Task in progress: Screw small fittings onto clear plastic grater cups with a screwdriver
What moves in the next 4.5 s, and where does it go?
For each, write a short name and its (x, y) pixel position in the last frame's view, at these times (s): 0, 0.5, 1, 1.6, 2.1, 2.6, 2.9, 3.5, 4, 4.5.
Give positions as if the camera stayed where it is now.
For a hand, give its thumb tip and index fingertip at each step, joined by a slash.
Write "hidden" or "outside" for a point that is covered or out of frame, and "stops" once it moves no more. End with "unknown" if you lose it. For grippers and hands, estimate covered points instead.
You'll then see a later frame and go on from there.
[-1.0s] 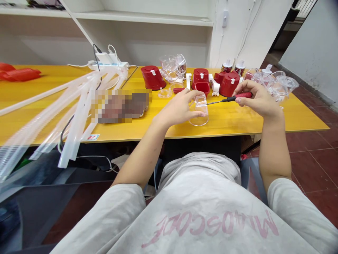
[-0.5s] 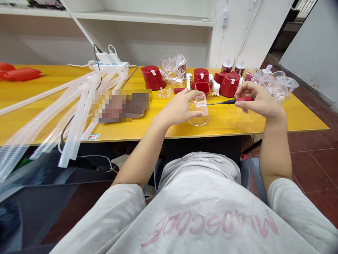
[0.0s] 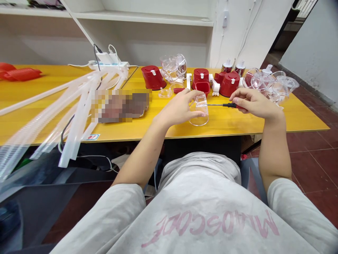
red-handled screwdriver: (233, 105) (233, 100) (233, 100) (233, 100) (234, 100) (234, 100) (235, 99) (234, 95) (225, 89) (222, 91)
right hand: (226, 101)/(231, 102) (228, 103)/(235, 96) (230, 102)/(236, 97) (229, 101)/(236, 97) (230, 100)/(237, 97) (231, 100)/(238, 96) (232, 99)/(239, 95) (232, 94)/(240, 92) (222, 88)/(227, 90) (221, 92)/(225, 93)

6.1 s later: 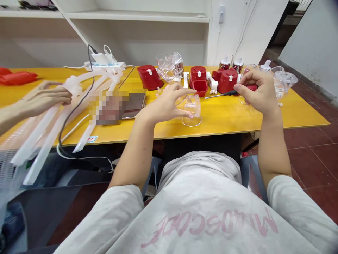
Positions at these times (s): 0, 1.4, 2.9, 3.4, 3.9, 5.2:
red-handled screwdriver: (233, 92) (232, 97) (227, 93) (227, 97) (228, 95) (227, 98)
left hand: (194, 117)/(197, 94) (184, 113)/(196, 94) (203, 117)/(198, 96) (205, 117)/(200, 99) stops
right hand: (228, 88)/(240, 87) (230, 98)/(233, 93) (226, 93)/(225, 91) (222, 97)/(228, 102) (227, 99)/(224, 95) (225, 99)/(224, 100)

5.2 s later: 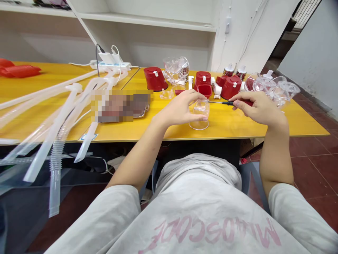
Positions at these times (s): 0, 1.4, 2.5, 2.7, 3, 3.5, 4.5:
right hand: (230, 104)/(228, 105) (230, 103)/(227, 102) (227, 112)/(224, 108) (229, 109)/(224, 107) (229, 106)/(227, 104) (224, 106)/(225, 108) (225, 109)/(222, 108)

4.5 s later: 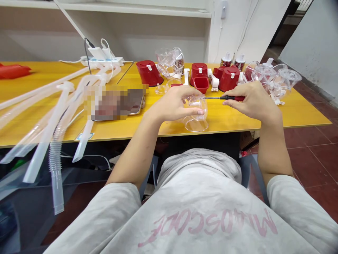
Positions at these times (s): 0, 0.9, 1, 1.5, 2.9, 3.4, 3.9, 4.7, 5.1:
clear plastic grater cup: (196, 114) (197, 111) (197, 110) (197, 109) (198, 107) stops
left hand: (207, 114)/(203, 98) (208, 118)/(205, 98) (207, 118)/(204, 98) (208, 116)/(207, 93) stops
right hand: (222, 102)/(220, 101) (224, 102)/(221, 99) (224, 102)/(220, 99) (223, 94)/(227, 96) (226, 96)/(240, 103) (225, 93)/(237, 103) (224, 102)/(234, 100) (227, 92)/(233, 98) (227, 94)/(238, 100)

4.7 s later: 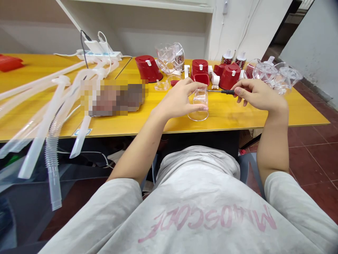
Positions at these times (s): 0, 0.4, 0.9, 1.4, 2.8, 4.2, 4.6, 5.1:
red-handled screwdriver: (231, 92) (230, 91) (231, 91) (231, 91) (231, 91) (231, 92) (230, 150) (230, 150)
right hand: (227, 90)/(234, 95) (228, 91)/(239, 98) (226, 95)/(237, 98) (227, 99)/(237, 94) (227, 98)/(235, 95) (227, 96)/(236, 96) (214, 99)/(218, 105) (243, 140)/(244, 132)

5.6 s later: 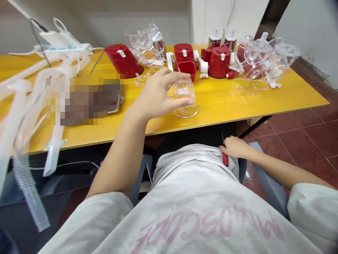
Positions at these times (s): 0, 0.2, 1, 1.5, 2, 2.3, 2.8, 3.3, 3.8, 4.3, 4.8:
clear plastic grater cup: (185, 98) (184, 98) (184, 98) (185, 99) (184, 99) (184, 98) (184, 98) (184, 98) (181, 97) (173, 95) (173, 94)
red-handled screwdriver: (224, 151) (225, 153) (227, 77) (219, 82) (216, 82) (219, 74) (217, 77) (217, 77) (214, 78) (204, 79) (203, 80)
left hand: (197, 103)/(191, 79) (196, 103)/(191, 80) (193, 103)/(190, 80) (194, 103)/(191, 80) (194, 103)/(191, 80) (194, 103)/(191, 80) (195, 103)/(191, 80) (195, 102)/(191, 80) (190, 102)/(188, 79) (174, 100)/(182, 75) (178, 97)/(183, 75)
right hand: (220, 146)/(225, 148) (222, 147)/(226, 152) (216, 97)/(216, 92) (214, 94)/(213, 89) (212, 94)/(208, 88) (213, 84)/(216, 76) (211, 70)/(217, 80) (213, 83)/(216, 82) (211, 78)/(217, 87) (200, 90)/(199, 80) (199, 90)/(195, 84)

